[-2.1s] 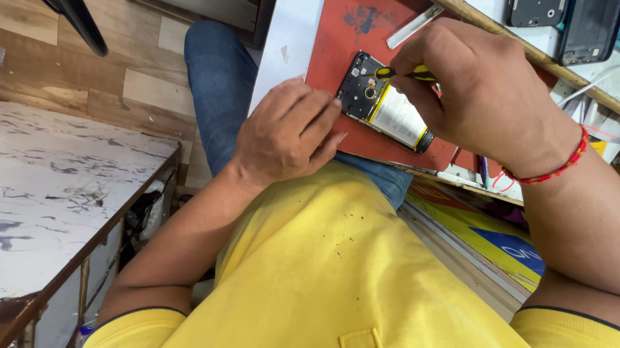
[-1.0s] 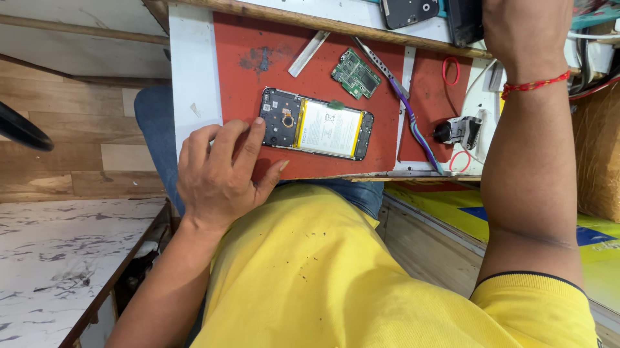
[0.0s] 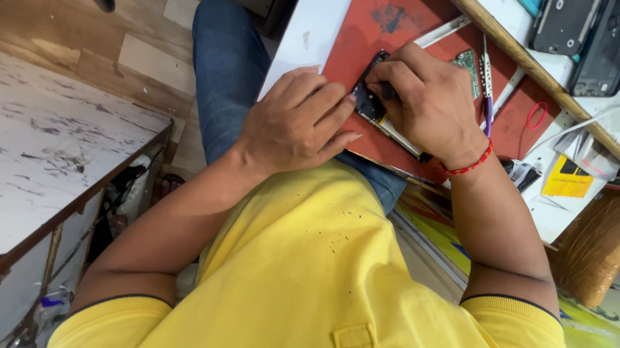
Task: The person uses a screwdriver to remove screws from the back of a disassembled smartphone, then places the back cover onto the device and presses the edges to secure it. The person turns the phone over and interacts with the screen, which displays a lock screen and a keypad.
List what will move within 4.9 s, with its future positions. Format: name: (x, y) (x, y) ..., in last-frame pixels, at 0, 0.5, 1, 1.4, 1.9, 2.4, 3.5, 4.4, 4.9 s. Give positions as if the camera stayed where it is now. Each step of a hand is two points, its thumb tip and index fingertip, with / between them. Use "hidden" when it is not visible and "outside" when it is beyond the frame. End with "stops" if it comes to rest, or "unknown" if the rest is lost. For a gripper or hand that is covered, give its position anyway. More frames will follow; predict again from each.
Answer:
black and yellow screwdriver: (387, 92) (389, 102) (511, 88) (460, 76) (435, 90) (428, 93) (422, 90) hidden hidden
right hand: (378, 87)/(378, 81) (382, 95)/(375, 87) (482, 66)/(474, 57) (445, 85)/(541, 61) (415, 90)/(496, 94) (409, 92)/(484, 97) (406, 105)/(428, 90) outside unknown

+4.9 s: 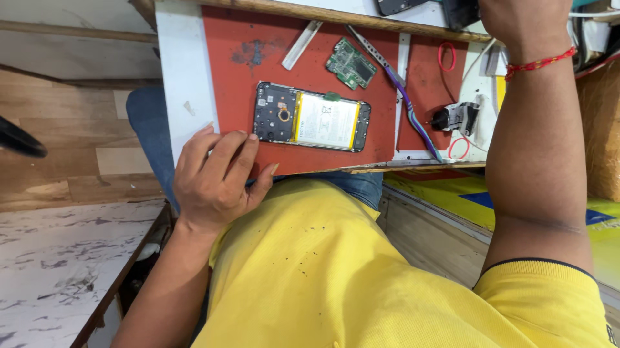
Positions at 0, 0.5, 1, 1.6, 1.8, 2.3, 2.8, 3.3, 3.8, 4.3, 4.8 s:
black and yellow screwdriver: hidden hidden (289, 145) (299, 162) (302, 163) (310, 158) (361, 124) (334, 152) (330, 155) (331, 152) (333, 150)

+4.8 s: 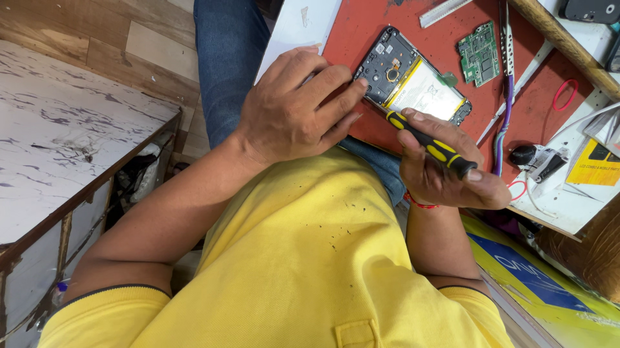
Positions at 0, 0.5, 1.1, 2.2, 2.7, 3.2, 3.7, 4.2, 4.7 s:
black and yellow screwdriver: (424, 140) (424, 145) (416, 146) (433, 134) (428, 131) (428, 109) (396, 99) hidden hidden
left hand: (350, 112)/(358, 86) (361, 109)/(359, 93) (358, 105)/(355, 97) stops
right hand: (403, 138)/(466, 165) (400, 137)/(468, 169) (394, 135)/(456, 152) (411, 130)/(472, 157) (406, 128)/(466, 157) (390, 107)/(425, 109) (419, 126)/(420, 101) (414, 122)/(408, 101) (403, 114)/(411, 99)

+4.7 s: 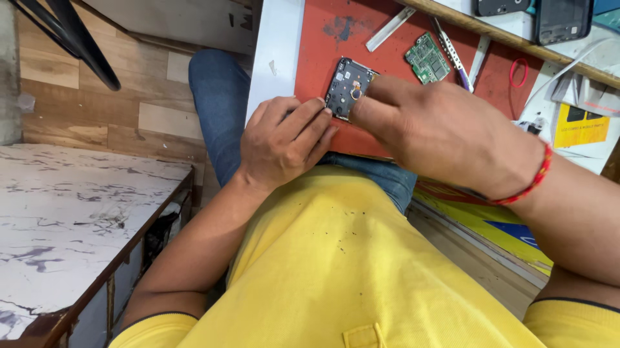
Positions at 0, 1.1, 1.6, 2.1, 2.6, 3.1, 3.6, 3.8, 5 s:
black and yellow screwdriver: hidden hidden hidden hidden hidden (437, 62) (455, 80) (390, 88) (390, 88)

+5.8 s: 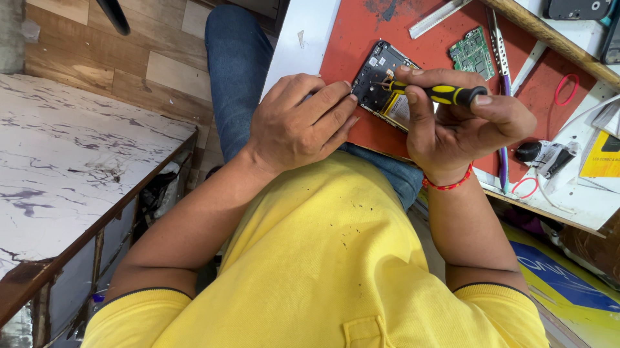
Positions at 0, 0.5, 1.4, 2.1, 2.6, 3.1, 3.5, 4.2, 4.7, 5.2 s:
black and yellow screwdriver: (428, 92) (425, 80) (417, 77) (619, 70) (611, 86) (603, 100) (597, 109) (421, 73) (403, 64) (389, 78)
left hand: (353, 116)/(352, 98) (352, 114)/(352, 96) (344, 115)/(340, 105) (343, 115)/(339, 106) (340, 117)/(335, 107) (344, 117)/(338, 108) (342, 118)/(338, 109) (374, 128)/(363, 77) (381, 128)/(370, 76) (380, 127)/(370, 75)
right hand: (413, 88)/(470, 97) (395, 92)/(437, 73) (409, 91)/(417, 68) outside unknown

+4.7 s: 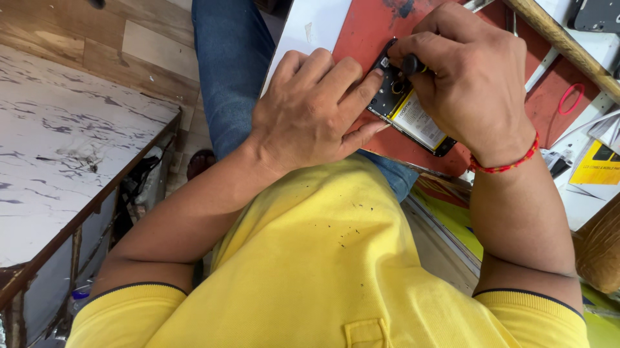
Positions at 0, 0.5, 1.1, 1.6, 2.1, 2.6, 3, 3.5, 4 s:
black and yellow screwdriver: (411, 65) (396, 79) (527, 65) (483, 51) (465, 54) (447, 67) (453, 51) stops
right hand: (413, 65)/(401, 57) (412, 70)/(394, 54) (484, 50)/(502, 35) (464, 55)/(573, 42) (442, 52)/(532, 57) (419, 59)/(483, 64) (431, 57)/(459, 40) (425, 56)/(458, 29) (430, 64)/(464, 35)

